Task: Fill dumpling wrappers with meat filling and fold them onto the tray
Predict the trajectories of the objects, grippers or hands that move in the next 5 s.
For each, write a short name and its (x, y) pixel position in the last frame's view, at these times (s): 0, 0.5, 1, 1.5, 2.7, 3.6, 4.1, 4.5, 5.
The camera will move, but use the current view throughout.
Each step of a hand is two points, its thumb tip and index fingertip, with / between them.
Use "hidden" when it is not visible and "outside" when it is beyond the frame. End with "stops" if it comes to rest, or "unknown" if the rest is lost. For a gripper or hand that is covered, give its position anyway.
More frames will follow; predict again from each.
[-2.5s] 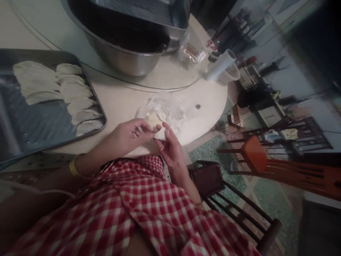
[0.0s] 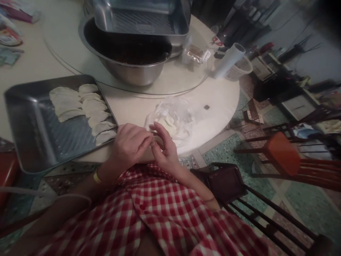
folded dumpling: (156, 140) (149, 136) (129, 139) (52, 124) (76, 119) (75, 122) stops
left hand: (150, 138)/(151, 139) (140, 137)/(141, 139) (129, 139)/(133, 136) (54, 119)/(59, 121) (74, 117)/(78, 121) (72, 119)/(78, 117) (137, 133)/(137, 137) (164, 124)/(164, 119) (166, 120)/(165, 117)
right hand: (152, 143)/(154, 123) (155, 138)/(158, 120) (134, 144)/(131, 121) (140, 131)/(139, 111) (161, 127)/(165, 110) (170, 128)/(176, 112) (182, 132)/(180, 134) (178, 140)/(177, 134) (175, 131)/(172, 125)

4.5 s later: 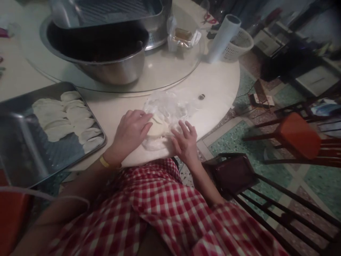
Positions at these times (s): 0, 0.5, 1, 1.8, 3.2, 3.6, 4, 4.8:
round dumpling wrapper: (155, 129) (155, 129) (152, 128) (150, 127) (132, 123) (138, 114) (136, 120) (140, 112)
left hand: (151, 123)/(152, 117) (153, 118)/(154, 115) (149, 124)/(149, 122) (146, 131)/(146, 129) (116, 111)/(138, 107) (120, 96)/(147, 94) (119, 105)/(143, 103) (135, 105)/(140, 96)
right hand: (170, 138)/(169, 132) (165, 128)/(161, 123) (159, 124)/(156, 119) (154, 134)/(152, 131) (155, 145)/(147, 141) (147, 132)/(140, 125) (138, 127)/(136, 129) (154, 61)/(151, 64)

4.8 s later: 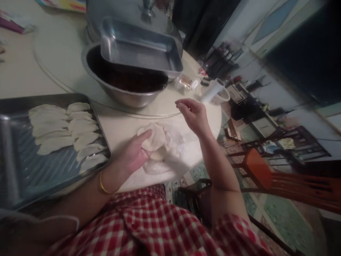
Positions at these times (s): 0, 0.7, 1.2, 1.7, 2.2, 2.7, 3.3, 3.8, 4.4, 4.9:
round dumpling wrapper: (152, 137) (143, 137) (144, 138) (144, 138) (143, 138) (141, 135) (142, 135) (141, 136) (140, 135) (144, 135)
metal spoon: hidden hidden hidden hidden (145, 83) (154, 78) (154, 130) (154, 134) (160, 129) (164, 148)
left hand: (153, 132)/(158, 125) (138, 129)/(145, 125) (141, 131)/(147, 127) (142, 132)/(148, 127) (139, 130)/(146, 126) (133, 127)/(143, 123) (133, 124)/(147, 120) (139, 128)/(144, 123) (136, 129)/(143, 119) (140, 128)/(147, 120)
right hand: (177, 105)/(174, 106) (149, 82)/(149, 86) (153, 76)/(156, 86) (154, 80)/(153, 85) (150, 69)/(150, 77) (175, 65)/(174, 72) (173, 139)/(163, 133) (173, 147)/(164, 141) (185, 145)/(177, 140) (188, 164)/(178, 162)

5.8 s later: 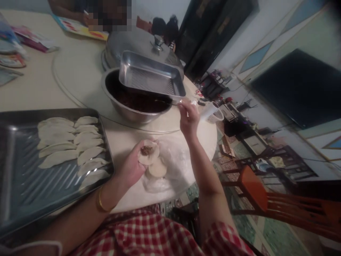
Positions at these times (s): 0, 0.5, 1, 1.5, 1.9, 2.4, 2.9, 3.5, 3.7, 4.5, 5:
round dumpling wrapper: (148, 152) (149, 154) (153, 157) (153, 155) (152, 159) (152, 158) (155, 157) (167, 165) (165, 165) (162, 164) (163, 162)
left hand: (145, 143)/(153, 139) (142, 143)/(155, 140) (147, 144)/(159, 143) (149, 145)/(160, 142) (147, 147)/(159, 144) (147, 146)/(158, 144) (152, 144)/(162, 142) (163, 151)/(175, 150) (161, 151)/(173, 150) (155, 148)/(171, 147) (153, 148)/(169, 147)
right hand: (182, 107)/(176, 106) (173, 101)/(170, 101) (219, 155)/(213, 151) (172, 114)/(170, 114) (168, 99)/(165, 103) (174, 101)/(171, 101) (212, 145)/(208, 144) (204, 153)/(196, 149) (204, 171)/(191, 156) (171, 180)/(171, 159) (161, 200)/(160, 177)

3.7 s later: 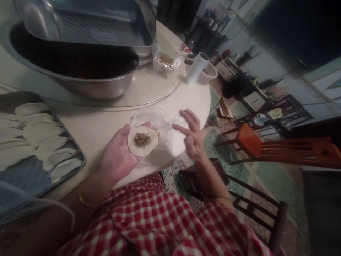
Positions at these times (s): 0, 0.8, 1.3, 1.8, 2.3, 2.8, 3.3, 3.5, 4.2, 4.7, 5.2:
round dumpling wrapper: (142, 141) (135, 140) (137, 138) (134, 133) (136, 134) (139, 138) (141, 141) (142, 140) (150, 150) (149, 153) (153, 152)
left hand: (132, 126)/(149, 123) (120, 125)/(143, 119) (116, 125)/(142, 120) (113, 120)/(138, 115) (113, 120)/(141, 115) (114, 123)/(142, 118) (119, 126)/(146, 122) (116, 125)/(142, 121) (131, 129)/(157, 128) (129, 128)/(157, 128) (138, 131)/(161, 130)
right hand: (185, 138)/(170, 125) (153, 154)/(149, 133) (146, 174)/(141, 153) (183, 118)/(179, 121) (148, 157)/(147, 137) (136, 176)/(133, 151) (131, 177)/(130, 145) (186, 126)/(184, 119) (153, 153)/(143, 138) (154, 149)/(148, 134) (160, 138)/(151, 140)

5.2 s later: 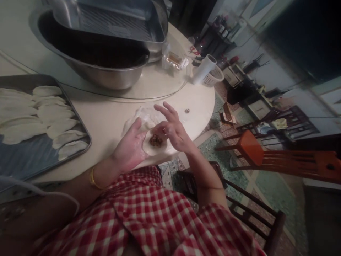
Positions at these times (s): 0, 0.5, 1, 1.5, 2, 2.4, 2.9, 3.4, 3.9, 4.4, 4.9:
round dumpling wrapper: (155, 142) (143, 130) (147, 135) (148, 136) (149, 140) (152, 139) (153, 135) (148, 136) (148, 138) (145, 140) (144, 139)
left hand: (143, 120)/(164, 122) (122, 110)/(149, 113) (139, 119)/(156, 117) (150, 130)/(158, 121) (153, 138)/(157, 134) (153, 134)/(155, 126) (151, 129)/(156, 128) (149, 129)/(151, 116) (146, 134)/(144, 134) (143, 135)/(143, 140) (140, 134)/(140, 136)
right hand: (163, 127)/(153, 131) (142, 163)/(141, 144) (153, 148)/(146, 151) (150, 147)/(148, 150) (150, 145)/(150, 145) (152, 140)/(153, 139) (153, 134)/(155, 129) (150, 136)/(144, 133) (155, 135)/(154, 130) (152, 137)/(151, 133) (146, 143)/(147, 133)

